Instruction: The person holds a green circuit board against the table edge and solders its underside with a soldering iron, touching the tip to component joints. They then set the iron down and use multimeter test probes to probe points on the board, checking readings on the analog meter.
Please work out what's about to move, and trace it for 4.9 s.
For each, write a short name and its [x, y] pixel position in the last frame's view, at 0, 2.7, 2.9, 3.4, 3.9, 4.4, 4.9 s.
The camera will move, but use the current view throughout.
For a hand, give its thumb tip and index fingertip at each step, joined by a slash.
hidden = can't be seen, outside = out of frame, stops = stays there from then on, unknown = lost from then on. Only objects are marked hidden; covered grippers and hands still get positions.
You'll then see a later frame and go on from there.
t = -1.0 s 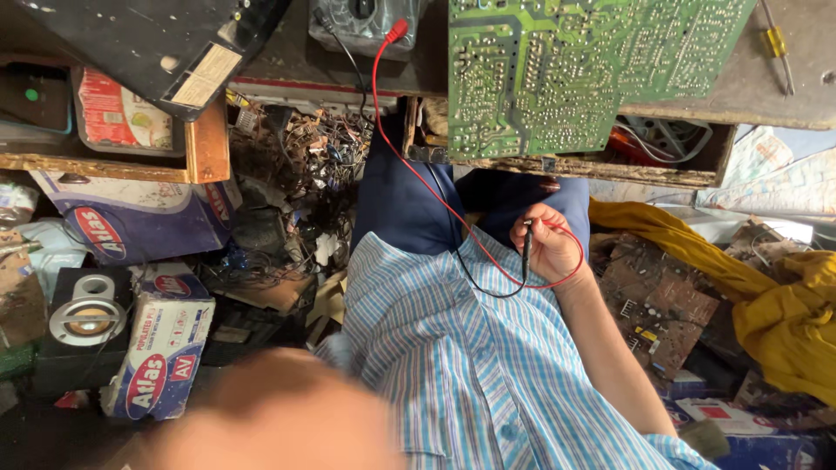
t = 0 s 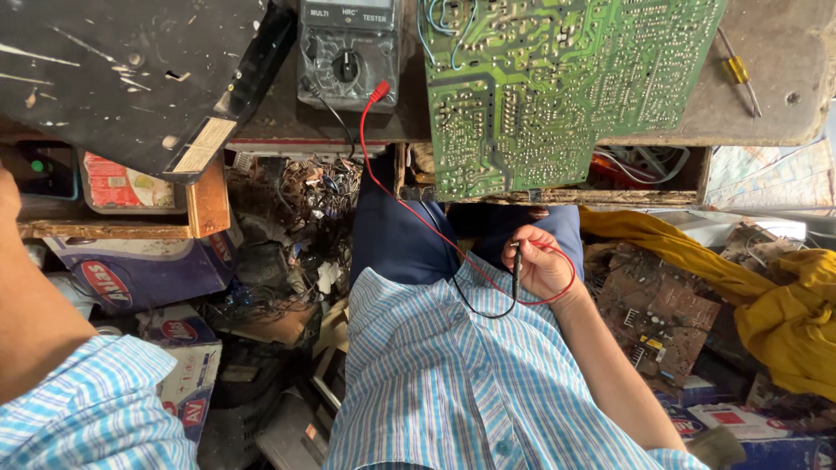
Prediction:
smartphone in teal case: [39, 170] [17, 171] [48, 270] [358, 276] [412, 156] [390, 186] [384, 197]
multimeter test probe with black lead: [516, 269] [524, 272] [525, 273] [521, 282] [521, 289] stops
multimeter test probe with red lead: [532, 243] [543, 248] [545, 247] [541, 258] [537, 265] [531, 264] [530, 262]
left hand: [79, 143]/[35, 155] [72, 162]/[24, 193] [68, 252]/[70, 258] [301, 287]/[364, 210] [436, 201]/[395, 119] [300, 189]/[378, 144] [316, 201]/[408, 164]
right hand: [520, 231]/[510, 225] [530, 237]/[521, 230] [532, 238]/[523, 230] [526, 244]/[517, 237] [525, 246]/[516, 242] stops

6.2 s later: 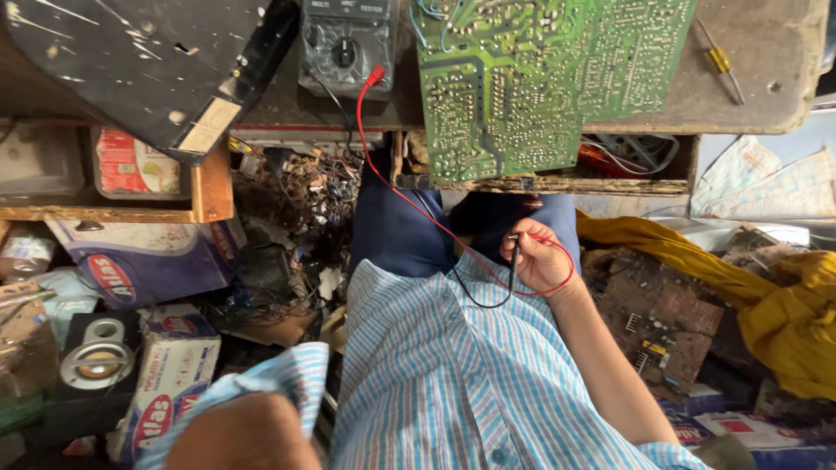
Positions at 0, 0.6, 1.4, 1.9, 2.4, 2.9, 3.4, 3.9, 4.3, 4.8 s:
multimeter test probe with black lead: [513, 264] [578, 263] [491, 142] [480, 106] [472, 76] [473, 97] [474, 106] [468, 113] [464, 112] [459, 116]
multimeter test probe with red lead: [530, 238] [587, 221] [603, 98] [599, 104] [553, 74] [563, 71] [565, 68] [544, 42] [541, 58] [537, 53]
left hand: outside [419, 359]/[491, 441] [528, 120]/[505, 105] [496, 82]/[490, 66] [479, 59]/[477, 51] [485, 85]/[477, 81] [483, 94]/[475, 96] [481, 102]/[470, 102] stops
right hand: [519, 222]/[508, 218] [595, 220]/[582, 206] [606, 102]/[599, 91] [584, 105]/[596, 91] [536, 67]/[539, 68] [552, 68]/[557, 63] [554, 67]/[560, 64] [534, 35]/[539, 34] [524, 47]/[531, 49] [520, 45]/[527, 53]

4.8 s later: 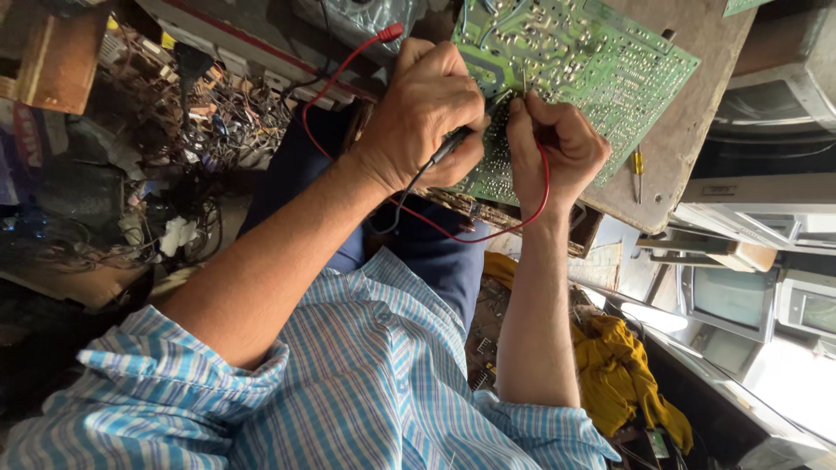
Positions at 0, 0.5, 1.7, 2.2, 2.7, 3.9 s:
multimeter test probe with black lead: [452, 142] [460, 132] [467, 109] [471, 112] [471, 111] [467, 106]
multimeter test probe with red lead: [532, 115] [552, 122] [533, 132] stops
left hand: [471, 139]/[464, 133] [476, 121]/[478, 119] [486, 102]/[489, 97] [493, 106]/[485, 104] [485, 105]/[482, 101] [485, 99]/[478, 98]
right hand: [520, 100]/[523, 110] [541, 113]/[553, 109] [523, 119]/[530, 128] [522, 121]/[531, 119] [523, 119]/[534, 116] [515, 119]/[522, 115]

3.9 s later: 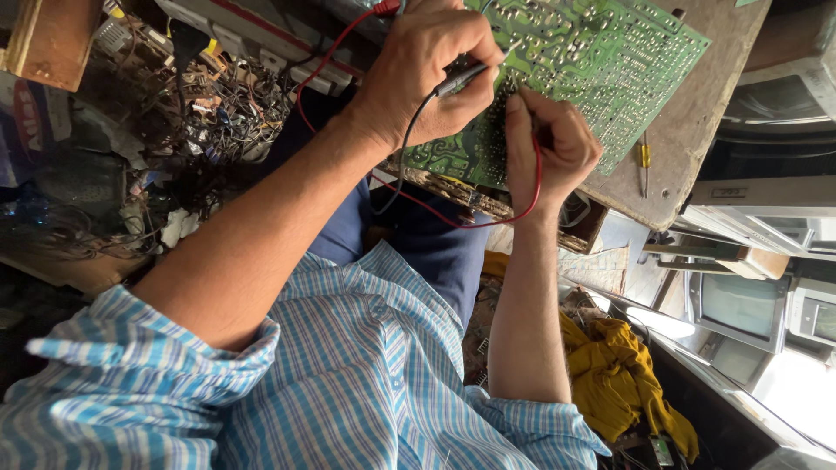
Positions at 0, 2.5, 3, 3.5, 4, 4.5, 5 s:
smartphone in teal case: hidden hidden [268, 300] [460, 154] [444, 165] [434, 169] outside
multimeter test probe with black lead: [464, 77] [440, 257] [431, 262] [431, 270] [429, 270] [428, 266] [433, 258]
multimeter test probe with red lead: [529, 111] [443, 244] [432, 247] [431, 254] [432, 255] [428, 251] [433, 242]
left hand: [483, 70]/[476, 67] outside [289, 308]/[442, 264] [398, 156]/[460, 166] [422, 229]/[440, 158] [395, 196]/[424, 159] outside
right hand: [516, 96]/[523, 91] [453, 234]/[433, 238] [446, 233]/[433, 232] [446, 238]/[431, 238] [445, 241]/[431, 239] [442, 239]/[430, 236] [446, 228]/[433, 222]

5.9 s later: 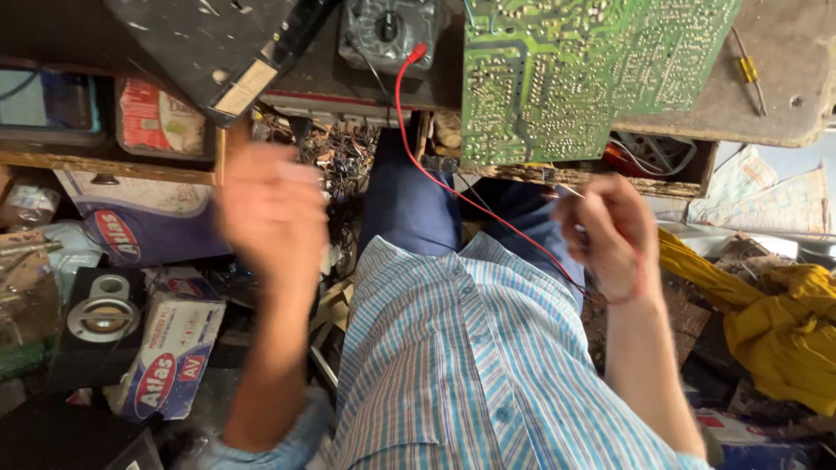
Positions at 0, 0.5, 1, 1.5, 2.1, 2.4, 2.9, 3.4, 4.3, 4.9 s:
multimeter test probe with black lead: [581, 238] [563, 204] [544, 167] [549, 149] [522, 166] [456, 121] [493, 91] [497, 83] stops
multimeter test probe with red lead: [594, 206] [576, 195] [572, 173] [586, 138] [603, 133] [620, 132] [575, 99] [577, 92] [575, 82] [570, 80]
left hand: [296, 170]/[292, 174] [535, 197]/[569, 163] [527, 163]/[545, 142] [521, 141]/[552, 107] [494, 144]/[497, 128] [482, 91]/[481, 71] [528, 69]/[526, 44] [534, 67]/[532, 38] [530, 61]/[527, 29] [531, 61]/[528, 30]
right hand: [591, 198]/[584, 199] [550, 180]/[541, 181] [544, 191]/[559, 180] [565, 138]/[556, 169] [621, 147]/[614, 118] [627, 137]/[622, 128] [563, 102]/[572, 90] [562, 85]/[573, 78] [561, 67]/[570, 64] [553, 68]/[561, 59]

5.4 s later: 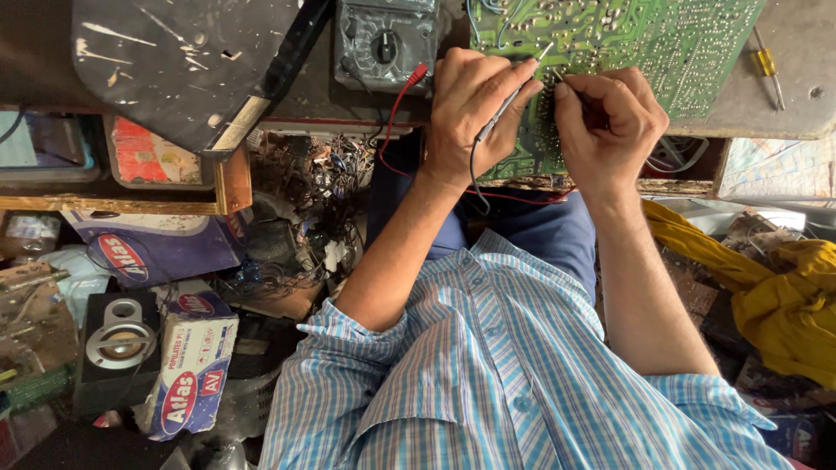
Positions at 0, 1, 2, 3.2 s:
multimeter test probe with black lead: [503, 108] [505, 98] [488, 116] [552, 42]
multimeter test probe with red lead: [576, 97] [572, 87] [578, 89] [632, 15]
left hand: [537, 87]/[535, 60] [539, 79]/[534, 48] [529, 94]/[522, 72] [569, 28]/[573, 6]
right hand: [564, 84]/[571, 82] [563, 79]/[567, 77] [567, 76]/[572, 78] [619, 21]/[641, 4]

